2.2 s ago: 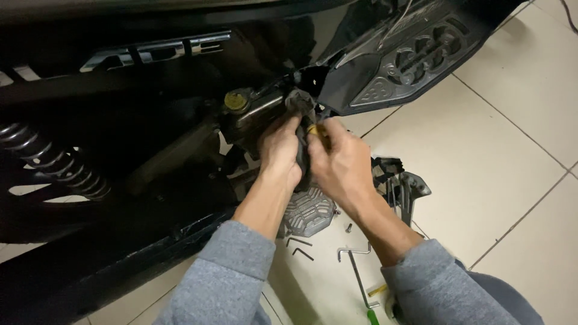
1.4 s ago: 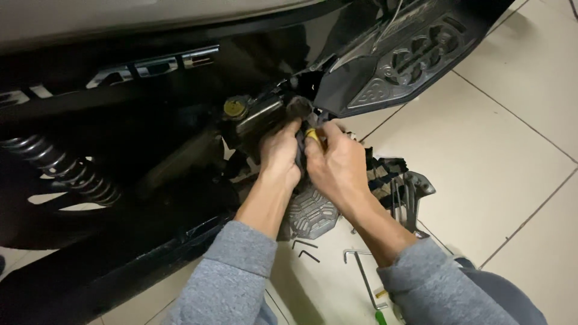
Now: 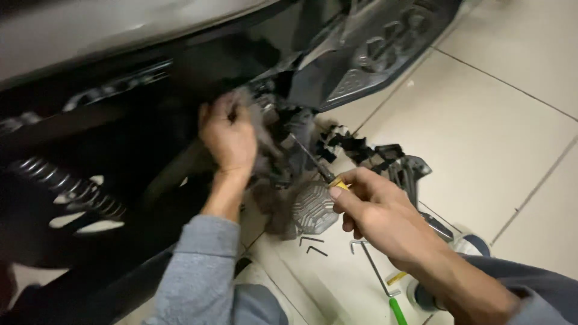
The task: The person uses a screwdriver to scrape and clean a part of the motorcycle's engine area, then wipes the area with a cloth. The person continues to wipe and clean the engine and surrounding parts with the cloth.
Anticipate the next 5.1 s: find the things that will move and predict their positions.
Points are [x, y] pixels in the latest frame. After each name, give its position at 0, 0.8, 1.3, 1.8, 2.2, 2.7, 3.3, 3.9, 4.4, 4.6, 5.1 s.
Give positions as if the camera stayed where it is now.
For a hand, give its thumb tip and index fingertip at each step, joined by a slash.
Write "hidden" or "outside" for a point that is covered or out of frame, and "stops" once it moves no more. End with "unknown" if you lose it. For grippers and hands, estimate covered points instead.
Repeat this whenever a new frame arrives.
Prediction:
yellow-handled screwdriver: [334, 181] [410, 176] [417, 173] [392, 180] [386, 188] [291, 234] [243, 190] hidden hidden hidden hidden
gray cleaning cloth: [255, 122] [261, 102] [256, 94] [228, 129] [193, 160] [231, 178] [227, 176] [221, 170] [236, 165] [235, 165] [221, 172]
left hand: [242, 108]/[240, 102] [261, 124]/[269, 102] [257, 127]/[261, 104] [223, 144]/[245, 122] [205, 170]/[216, 153] [230, 193]/[226, 182] [219, 183]/[215, 171] [214, 176]/[217, 170] [259, 180]/[260, 180] [254, 186]/[256, 179] [235, 182]/[220, 165]
right hand: [334, 192]/[331, 197] [411, 188]/[399, 190] [417, 183]/[404, 184] [392, 190]/[383, 190] [386, 201]/[380, 198] [288, 243]/[293, 232] [234, 193]/[246, 192] [237, 194]/[240, 189] [271, 212]/[272, 211] [266, 206]/[266, 202] [247, 189]/[250, 186]

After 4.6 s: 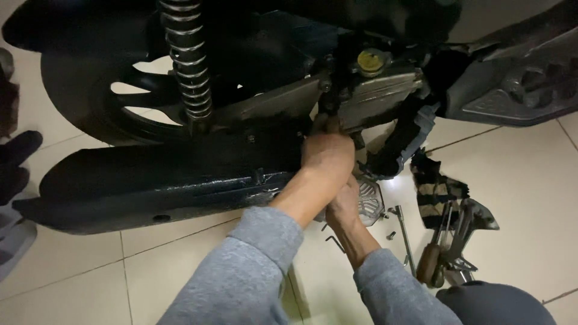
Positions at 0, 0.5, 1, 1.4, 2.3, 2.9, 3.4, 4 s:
gray cleaning cloth: [327, 125] [322, 125] [324, 125] [334, 145] [333, 151] [328, 149] [330, 170] [346, 152]
left hand: [337, 157]/[338, 149] [335, 144]/[321, 118] [341, 156]/[345, 125] [355, 177]/[362, 166] [354, 169]/[360, 177] [352, 167]/[353, 176] [350, 197]/[353, 198] [349, 192]/[355, 177]
right hand: [319, 179]/[319, 174] [332, 156]/[331, 154] [330, 158]/[337, 142] [320, 165]/[327, 149] [340, 200]/[343, 184] [336, 202]/[339, 186] [354, 224]/[358, 207] [333, 190]/[342, 175]

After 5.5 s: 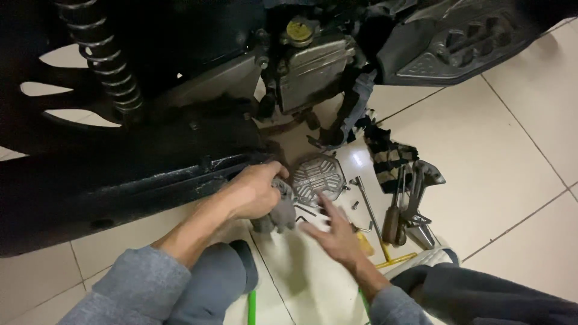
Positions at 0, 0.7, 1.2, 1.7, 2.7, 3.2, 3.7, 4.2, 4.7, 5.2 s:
gray cleaning cloth: [278, 206] [313, 99] [300, 112] [301, 111] [319, 103] [308, 102] [320, 93] [305, 112] [323, 96] [325, 101]
left hand: [274, 189]/[284, 176] [241, 155]/[232, 141] [246, 152]/[244, 139] [248, 146]/[246, 135] [247, 148]/[245, 139] [246, 144]/[244, 136] [243, 145]/[240, 138] [247, 145]/[245, 139] [243, 147]/[242, 136] [245, 142]/[244, 134]
right hand: [295, 224]/[315, 191] [304, 117]/[324, 97] [289, 145]/[294, 137] [295, 143]/[295, 139] [318, 116]/[319, 125] [296, 121]/[303, 125] [311, 107]/[313, 107] [296, 137]/[296, 130] [315, 115]/[313, 114] [320, 130]/[312, 110]

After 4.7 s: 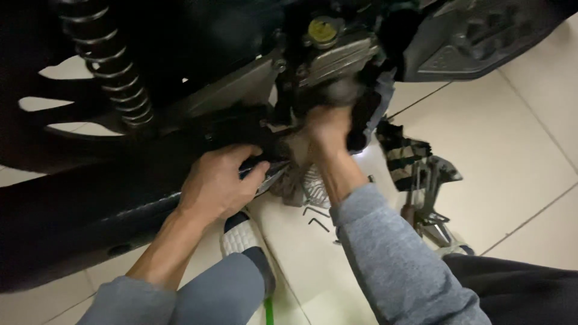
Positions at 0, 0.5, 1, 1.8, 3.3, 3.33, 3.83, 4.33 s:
gray cleaning cloth: [336, 95] [338, 99] [337, 101] [345, 93] [355, 86] [356, 84] [331, 93] [347, 103]
right hand: [328, 114]/[325, 113] [334, 130]/[325, 109] [329, 124]/[329, 121] [339, 105]/[354, 94] [347, 94]/[367, 81] [342, 97]/[359, 84] [319, 123]/[324, 116] [336, 108]/[345, 103]

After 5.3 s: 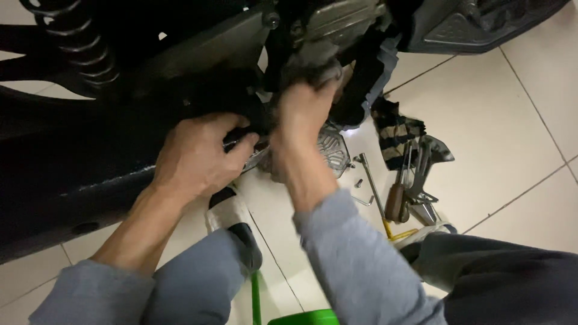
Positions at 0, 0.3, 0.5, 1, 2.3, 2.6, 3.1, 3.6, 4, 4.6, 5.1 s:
gray cleaning cloth: [312, 67] [330, 61] [324, 71] [399, 106] [441, 180] [371, 126] [394, 68] [391, 80] [404, 39] [379, 75] [406, 48]
dark louvered plastic cover: [370, 86] [370, 86] [370, 86] hidden [371, 85] [385, 76] [371, 76] [368, 73] [354, 80] [357, 86] [357, 87]
left hand: [254, 131]/[249, 123] [251, 131]/[246, 120] [253, 131]/[247, 123] [261, 134]/[248, 125] [350, 113]/[338, 99] [364, 100]/[358, 90] [358, 97]/[355, 90] [348, 99]/[348, 83] [354, 109]/[352, 90] [347, 120]/[349, 107] [349, 117]/[344, 113]
right hand: [300, 79]/[310, 67] [327, 67]/[322, 75] [325, 78]/[322, 85] [420, 106]/[425, 90] [442, 179]/[435, 164] [366, 134]/[368, 123] [378, 86]/[383, 79] [381, 97]/[383, 90] [402, 49]/[400, 47] [378, 85]/[381, 80] [400, 58]/[401, 57]

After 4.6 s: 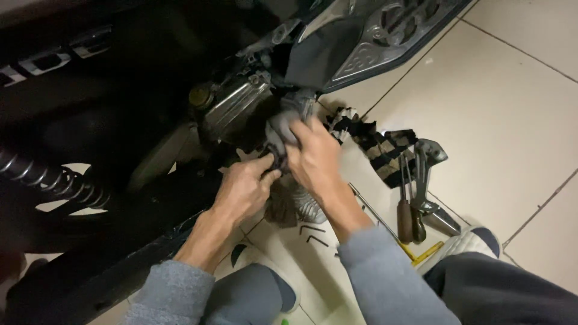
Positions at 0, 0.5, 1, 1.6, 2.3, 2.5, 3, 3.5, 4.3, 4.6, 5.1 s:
gray cleaning cloth: [284, 131] [293, 105] [293, 104] [301, 102] [303, 104] [323, 140] [305, 102] [303, 101] [300, 103] [303, 99] [305, 101]
dark louvered plastic cover: [283, 140] [282, 141] [280, 144] [289, 140] [288, 138] [291, 132] [284, 139] [285, 142] [286, 142] [284, 138] [281, 138]
left hand: [276, 173]/[279, 160] [275, 170]/[275, 166] [275, 167]/[276, 162] [286, 178]/[284, 171] [281, 173]/[274, 171] [284, 172]/[273, 166] [284, 171]/[276, 174] [286, 174]/[277, 177] [288, 172]/[279, 177] [282, 171]/[275, 172] [274, 166]/[267, 164]
right hand: [286, 139]/[290, 133] [292, 114]/[294, 112] [288, 123]/[294, 121] [296, 118]/[302, 109] [294, 118]/[301, 115] [323, 133]/[328, 135] [284, 114]/[298, 105] [280, 119]/[295, 110] [282, 111]/[287, 104] [292, 101]/[294, 97] [300, 112]/[299, 124]

